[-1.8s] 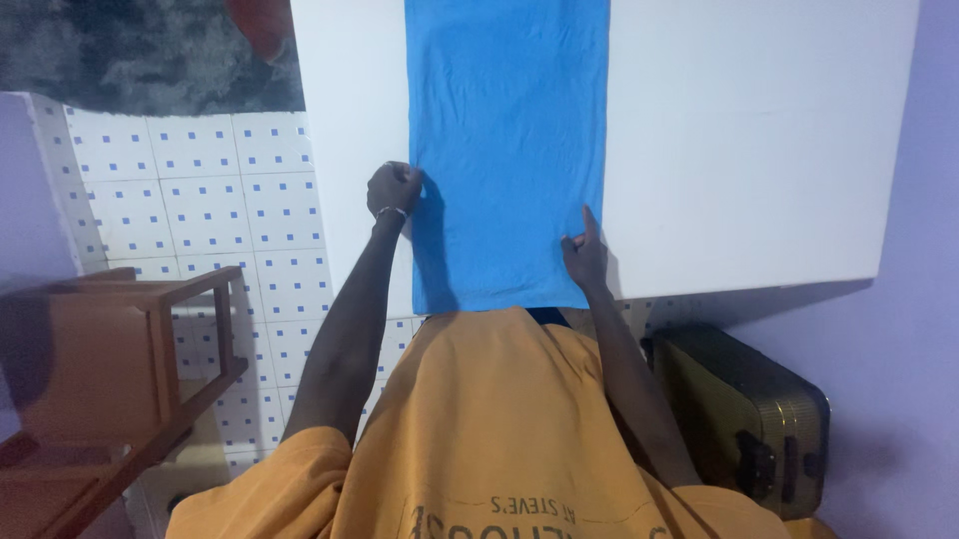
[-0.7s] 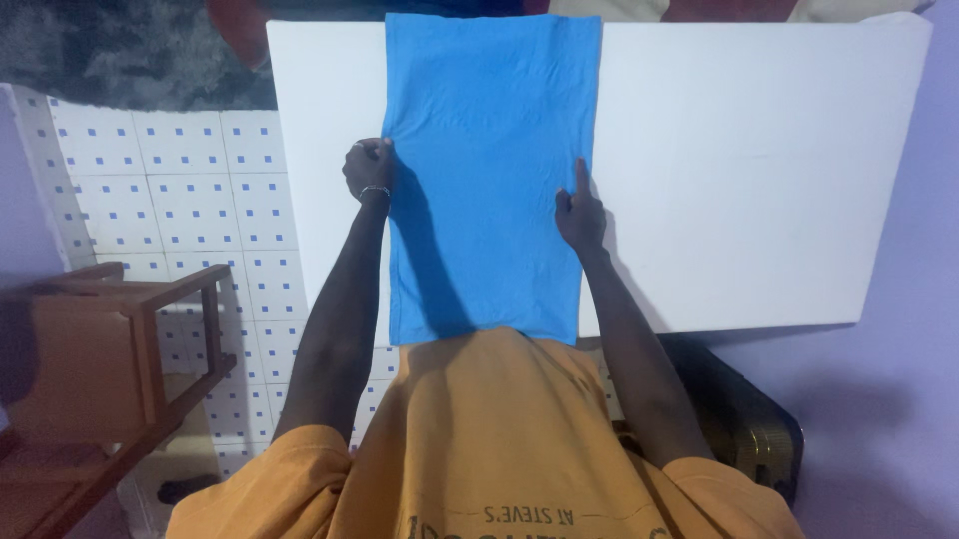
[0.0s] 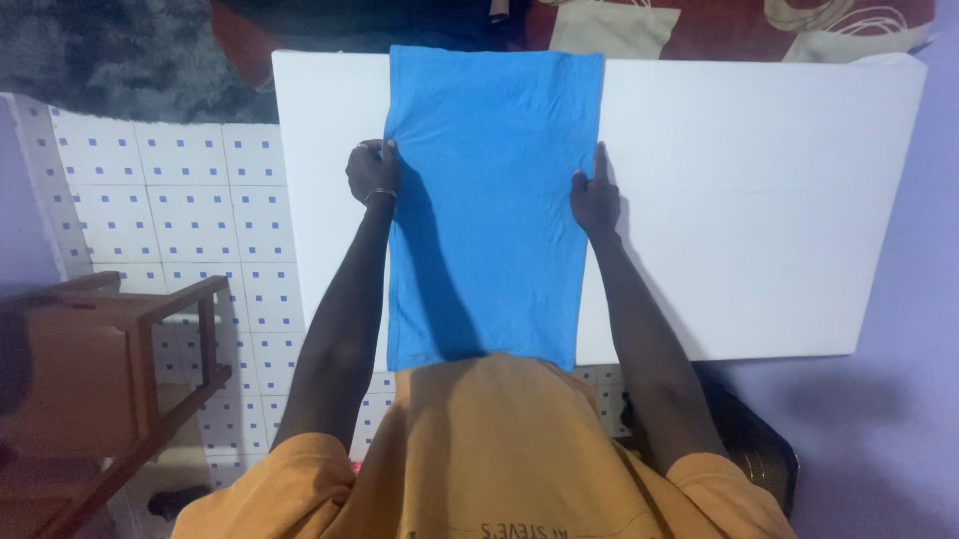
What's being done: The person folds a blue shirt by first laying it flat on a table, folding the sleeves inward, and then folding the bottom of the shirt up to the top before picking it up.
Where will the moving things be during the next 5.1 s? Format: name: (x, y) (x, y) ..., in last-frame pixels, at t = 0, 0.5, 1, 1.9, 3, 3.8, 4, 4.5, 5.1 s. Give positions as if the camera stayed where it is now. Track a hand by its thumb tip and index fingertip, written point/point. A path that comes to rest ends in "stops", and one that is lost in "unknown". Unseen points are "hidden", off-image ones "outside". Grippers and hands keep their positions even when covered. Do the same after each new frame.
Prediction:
left hand: (391, 143)/(384, 150) (392, 130)/(381, 135) (387, 116)/(392, 131) (452, 141)/(448, 106) (462, 188)/(449, 150) (438, 208)/(408, 173) (482, 257)/(468, 221) (439, 244)/(411, 213) (489, 273)/(477, 236)
right hand: (577, 171)/(606, 142) (566, 165)/(597, 132) (533, 167)/(553, 131) (554, 143)/(582, 105) (491, 191)/(510, 154) (540, 206)/(567, 172) (494, 259)/(510, 224) (578, 247)/(610, 219) (500, 282)/(516, 249)

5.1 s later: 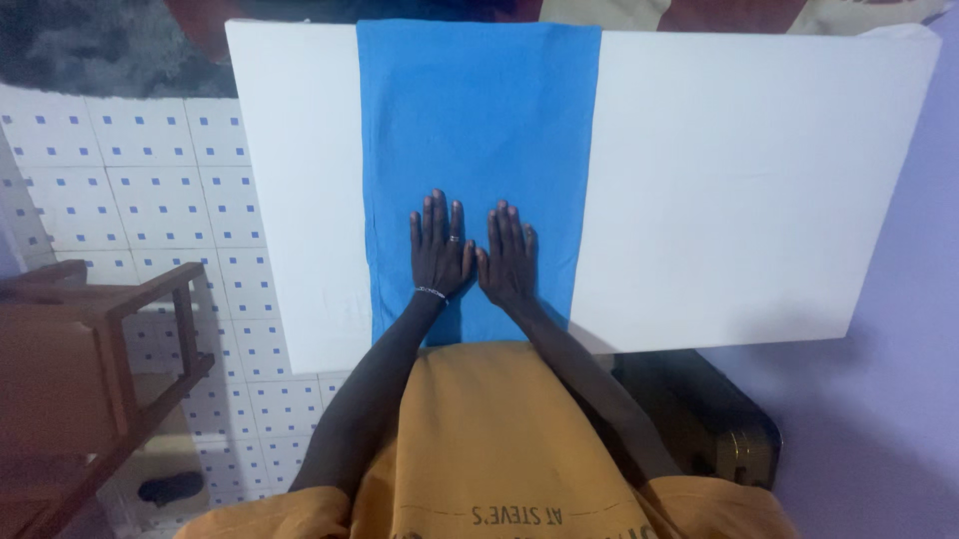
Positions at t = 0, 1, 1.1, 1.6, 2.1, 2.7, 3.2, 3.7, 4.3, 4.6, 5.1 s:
left hand: (470, 240)/(453, 201) (487, 269)/(480, 232) (475, 269)/(465, 230) (420, 272)/(400, 238) (426, 284)/(411, 285) (418, 288)/(410, 291) (498, 266)/(504, 230) (493, 300)/(500, 266) (474, 349)/(490, 315) (480, 311)/(478, 273) (439, 306)/(414, 273)
right hand: (481, 249)/(495, 214) (503, 265)/(517, 234) (509, 267)/(524, 237) (571, 278)/(589, 249) (500, 273)/(503, 243) (484, 318)/(479, 284) (515, 286)/(513, 261) (496, 302)/(505, 269) (495, 365)/(493, 332) (507, 308)/(513, 279) (537, 289)/(555, 263)

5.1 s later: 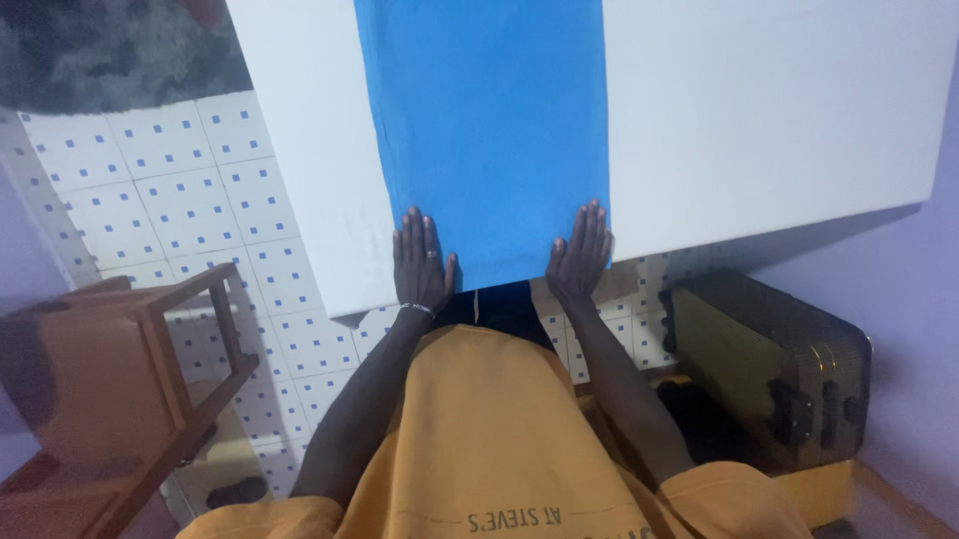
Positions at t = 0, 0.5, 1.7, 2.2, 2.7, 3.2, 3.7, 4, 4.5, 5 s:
blue shirt: (490, 132) (490, 132) (517, 88) (506, 82) (488, 47) (496, 33) (463, 50) (445, 69) (411, 116) (333, 171)
left hand: (452, 251)/(424, 214) (455, 257)/(428, 219) (509, 259)/(515, 236) (575, 265)/(599, 218) (575, 222)/(608, 191) (590, 198)/(611, 174) (495, 241)/(531, 200) (434, 261)/(464, 227) (335, 281)/(366, 250) (201, 266)/(235, 233)
right hand: (562, 235)/(586, 205) (606, 255)/(628, 227) (605, 250)/(602, 253) (596, 245)/(597, 253) (611, 201)/(606, 212) (625, 71)/(616, 64) (619, 33)/(604, 25) (625, 33)/(613, 17) (667, 22)/(648, 20) (723, 91)/(720, 52)

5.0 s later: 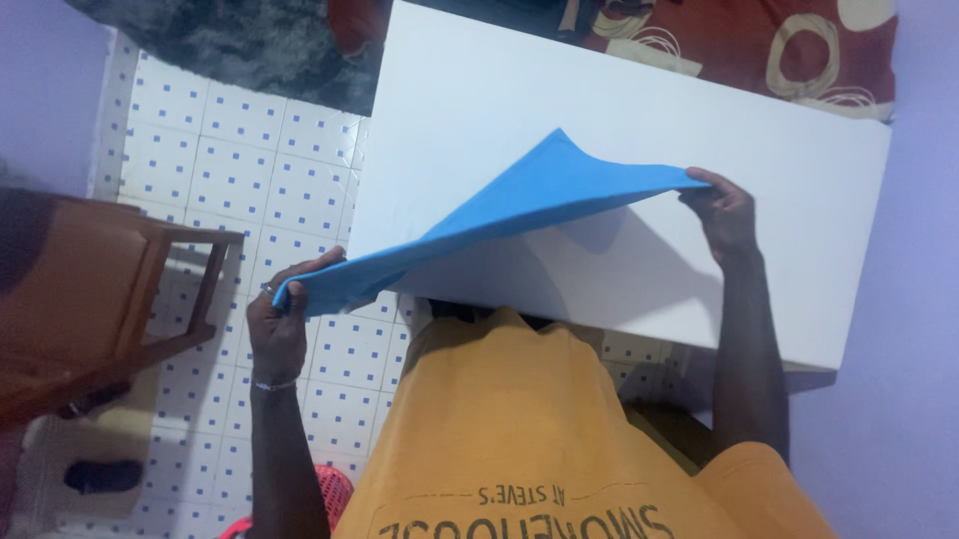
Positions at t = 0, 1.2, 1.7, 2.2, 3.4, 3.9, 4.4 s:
blue shirt: (502, 207) (568, 258) (557, 199) (550, 191) (561, 203) stops
left hand: (300, 284)/(323, 261) (366, 182)/(389, 180) (381, 110)/(388, 120) (371, 95)/(365, 99) (400, 146)/(366, 114) (531, 277)/(542, 240) (519, 321)/(537, 293)
right hand: (691, 199)/(688, 174) (765, 265)/(764, 258) (694, 164)/(694, 164) (683, 148)/(681, 148) (639, 199)/(670, 176) (535, 272)/(549, 242) (541, 334)/(541, 298)

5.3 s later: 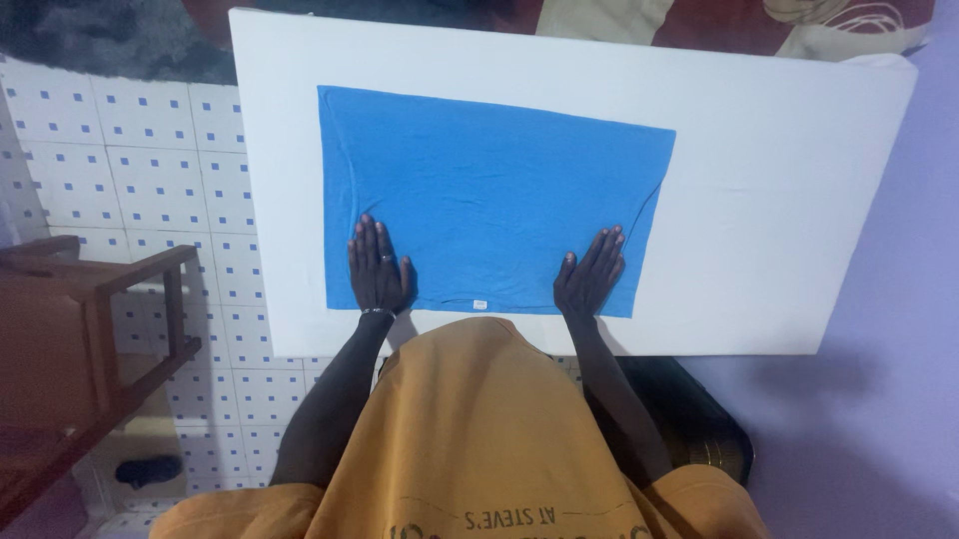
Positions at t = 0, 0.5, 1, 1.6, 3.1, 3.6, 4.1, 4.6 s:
blue shirt: (491, 205) (491, 205) (491, 205) (492, 126) (500, 140) (478, 220) (444, 270) (422, 331)
left hand: (405, 257)/(378, 222) (389, 266)/(356, 236) (378, 134)/(353, 105) (348, 60)/(349, 51) (355, 75)/(355, 71) (333, 172)/(326, 162) (304, 268)/(300, 261) (283, 328)/(279, 318)
right hand: (573, 251)/(607, 230) (575, 248)/(607, 228) (637, 178)/(651, 167) (664, 105)/(666, 94) (681, 139)/(683, 136) (651, 213)/(651, 210) (605, 268)/(609, 263) (582, 327)/(587, 319)

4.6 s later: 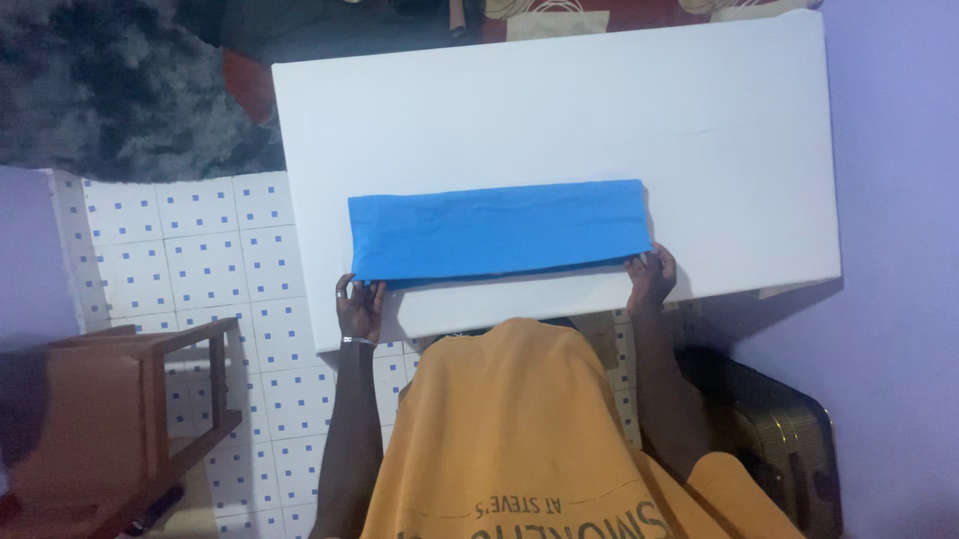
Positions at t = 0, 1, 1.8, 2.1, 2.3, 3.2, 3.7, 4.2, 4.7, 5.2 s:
blue shirt: (499, 232) (501, 235) (494, 231) (493, 230) (491, 233) (498, 233) (507, 233) (524, 225) (516, 237) (520, 241)
left hand: (357, 279)/(351, 272) (361, 281)/(350, 279) (388, 275)/(385, 283) (391, 262)/(394, 273) (390, 266)/(393, 275) (380, 264)/(372, 257) (387, 269)/(385, 264) (387, 258)/(373, 260) (394, 260)/(384, 258) (399, 264)/(392, 263)
right hand: (653, 246)/(657, 240) (642, 260)/(654, 255) (609, 262)/(625, 264) (591, 256)/(590, 261) (589, 258)/(588, 264) (613, 256)/(617, 248) (633, 260)/(642, 253) (535, 223)/(540, 216) (408, 203)/(393, 186) (404, 188)/(394, 174)

